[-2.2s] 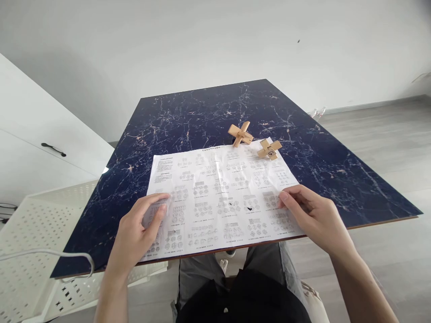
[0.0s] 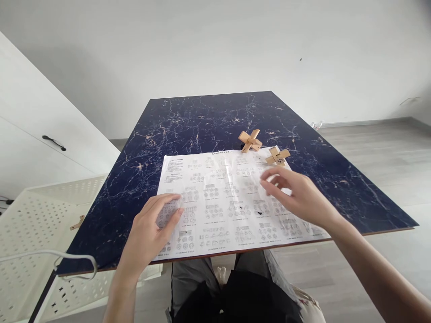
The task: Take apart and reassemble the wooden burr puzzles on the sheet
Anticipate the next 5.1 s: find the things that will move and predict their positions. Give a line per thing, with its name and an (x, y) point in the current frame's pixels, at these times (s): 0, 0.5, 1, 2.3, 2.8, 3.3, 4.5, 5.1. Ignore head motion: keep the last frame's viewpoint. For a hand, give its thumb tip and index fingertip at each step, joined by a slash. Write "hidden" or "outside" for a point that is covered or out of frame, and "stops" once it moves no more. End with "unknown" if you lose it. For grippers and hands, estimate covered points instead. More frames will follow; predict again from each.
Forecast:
flat wooden puzzle piece with closed slot: (251, 141) (252, 135) (251, 131) (201, 167) (195, 171) (200, 167) (213, 146) (208, 152)
flat wooden puzzle piece marked 2: (251, 141) (252, 132) (249, 131) (209, 153) (203, 156) (205, 156) (210, 156) (206, 162)
flat wooden puzzle piece marked 3: (251, 141) (252, 136) (251, 131) (209, 167) (204, 170) (211, 165) (211, 150) (205, 157)
left hand: (182, 210)/(180, 198) (183, 209)/(182, 200) (191, 165)/(189, 164) (199, 141)/(218, 156) (203, 146)/(215, 156) (198, 142)/(210, 165) (218, 163)/(214, 146) (215, 171)/(210, 149)
right hand: (261, 183)/(260, 182) (244, 150)/(245, 131) (242, 147)/(242, 130) (212, 173)/(202, 163) (207, 177)/(197, 162) (211, 167)/(211, 147) (218, 151)/(217, 161) (215, 159)/(216, 168)

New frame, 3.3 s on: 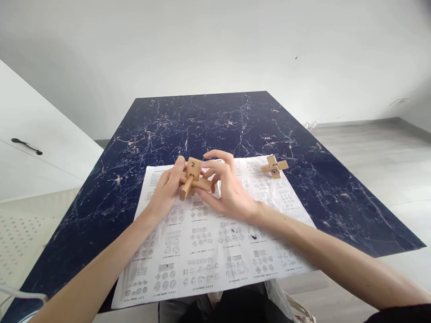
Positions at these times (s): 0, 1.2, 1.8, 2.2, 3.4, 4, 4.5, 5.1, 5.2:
flat wooden puzzle piece with closed slot: (187, 187) (202, 160) (194, 168) (196, 168) (199, 182) (202, 185) (197, 182) (194, 185) (194, 186)
flat wooden puzzle piece marked 2: (193, 172) (198, 172) (192, 180) (194, 181) (197, 179) (199, 182) (194, 180) (186, 189) (185, 189)
flat wooden puzzle piece marked 3: (201, 183) (199, 165) (192, 174) (193, 174) (194, 182) (194, 186) (190, 185) (199, 183) (201, 183)
left hand: (183, 157)/(199, 182) (207, 186)/(204, 160) (204, 192)/(199, 163) (206, 194)/(200, 163) (213, 197)/(203, 168) (219, 204)/(208, 167) (215, 195)/(204, 161) (209, 191)/(208, 171) (210, 189)/(208, 174)
right hand: (199, 188)/(199, 166) (208, 167)/(207, 177) (204, 178)/(206, 188) (205, 176)/(208, 187) (206, 172)/(220, 188) (207, 169)/(216, 194) (203, 182)/(194, 170) (204, 187)/(198, 186) (205, 185)/(197, 183)

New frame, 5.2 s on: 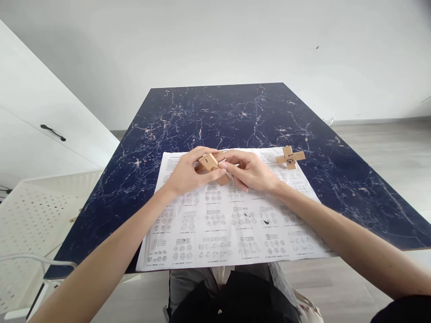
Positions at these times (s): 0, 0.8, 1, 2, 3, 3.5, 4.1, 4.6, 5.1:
flat wooden puzzle piece with closed slot: (211, 164) (220, 163) (227, 156) (224, 161) hidden hidden (226, 166) stops
flat wooden puzzle piece marked 2: (203, 167) (208, 165) (208, 166) (215, 199) (207, 162) (216, 160) (214, 161) (209, 163) (198, 156)
flat wooden puzzle piece marked 3: (218, 161) (217, 161) (216, 161) (227, 193) (226, 164) (228, 155) (228, 150) (226, 152) (239, 150)
left hand: (224, 171)/(221, 158) (205, 147)/(224, 173) (211, 147)/(222, 161) (233, 187)/(214, 187) (221, 157)/(217, 163) (226, 161)/(219, 167) (220, 153)/(214, 165) (211, 151)/(207, 164) (210, 158)/(200, 159)
right hand: (220, 166)/(212, 164) (221, 163)/(212, 159) (226, 155)/(221, 151) (230, 155)/(228, 156) (220, 166)/(226, 174) (224, 157)/(224, 164) (231, 146)/(230, 160) (234, 141)/(233, 155) (238, 138)/(246, 153)

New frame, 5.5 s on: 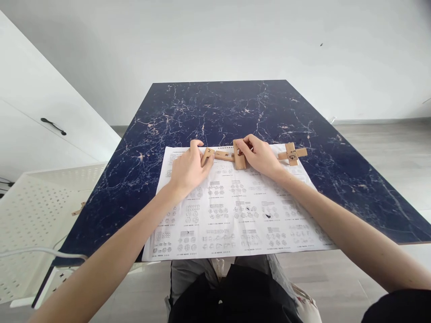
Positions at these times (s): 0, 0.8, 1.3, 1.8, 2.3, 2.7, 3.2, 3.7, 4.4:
flat wooden puzzle piece with closed slot: (225, 156) (225, 156) (231, 161) hidden hidden hidden (257, 141) stops
flat wooden puzzle piece marked 2: (206, 157) (211, 162) (209, 160) (212, 162) (228, 158) (243, 155) (262, 150) stops
flat wooden puzzle piece marked 3: (239, 154) (242, 154) (229, 154) (238, 146) (244, 140) (249, 136) (275, 148) stops
left hand: (211, 156)/(204, 147) (221, 169)/(214, 150) (216, 161)/(214, 151) (217, 167)/(218, 151) (207, 152)/(207, 143) (207, 155)/(207, 149) (213, 157)/(213, 156) (216, 165)/(218, 165) (216, 164)/(216, 166)
right hand: (236, 139)/(243, 151) (238, 138)/(241, 146) (223, 164)/(219, 152) (223, 166)/(212, 152) (213, 176)/(201, 163) (242, 147)/(242, 137) (232, 155)/(224, 143) (223, 165)/(211, 160) (222, 163)/(211, 160)

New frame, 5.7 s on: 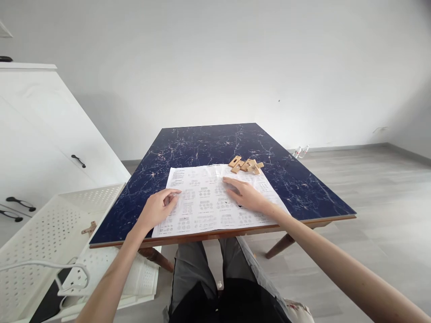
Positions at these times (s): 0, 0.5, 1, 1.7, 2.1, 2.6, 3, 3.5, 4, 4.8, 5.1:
notched wooden burr puzzle bar: (255, 167) (255, 167) (255, 167) (253, 166) (252, 167) (228, 195) (217, 199) (214, 199) (212, 190) (213, 191) (209, 193)
left hand: (179, 197)/(181, 194) (175, 196)/(178, 194) (174, 196)/(177, 193) (174, 196)/(177, 194) (173, 196)/(177, 195) (212, 195)/(211, 187) (216, 202)/(223, 193) (212, 204)/(223, 195) (212, 189)/(220, 191) (212, 192)/(219, 196) (203, 187)/(217, 192)
right hand: (228, 191)/(221, 180) (236, 182)/(230, 178) (248, 176)/(251, 163) (248, 175)/(252, 163) (251, 171)/(254, 169) (242, 193)/(233, 196) (230, 200)/(225, 202) (225, 203)/(223, 211) (217, 197)/(219, 200) (225, 196)/(220, 197) (216, 196)/(214, 194)

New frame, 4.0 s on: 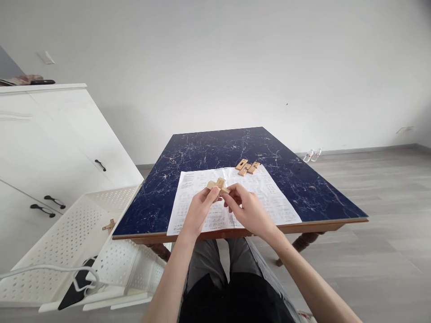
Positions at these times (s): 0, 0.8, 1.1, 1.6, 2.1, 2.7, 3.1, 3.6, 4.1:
notched wooden burr puzzle bar: (218, 188) (219, 190) (216, 193) (213, 191) (207, 187) (214, 190) (220, 190) (228, 206) (219, 196)
notched wooden puzzle block: hidden hidden hidden (216, 203) (220, 212) (220, 212) (220, 212) (220, 212) (218, 203)
pale notched wooden puzzle block: hidden hidden hidden hidden (205, 186) (210, 188) (211, 190) (209, 190) (210, 198)
left hand: (218, 187)/(226, 190) (219, 190)/(226, 195) (211, 186)/(223, 192) (207, 185)/(223, 194) (207, 186)/(214, 188) (214, 190)/(221, 192) (210, 190)/(211, 184) (210, 195)/(209, 187) (207, 201)/(209, 190)
right hand: (223, 195)/(225, 198) (231, 195)/(227, 196) (222, 195)/(221, 193) (221, 196)/(219, 194) (225, 194)/(224, 191) (221, 197)/(219, 198) (224, 196)/(223, 201) (226, 217)/(228, 200) (216, 206)/(216, 193)

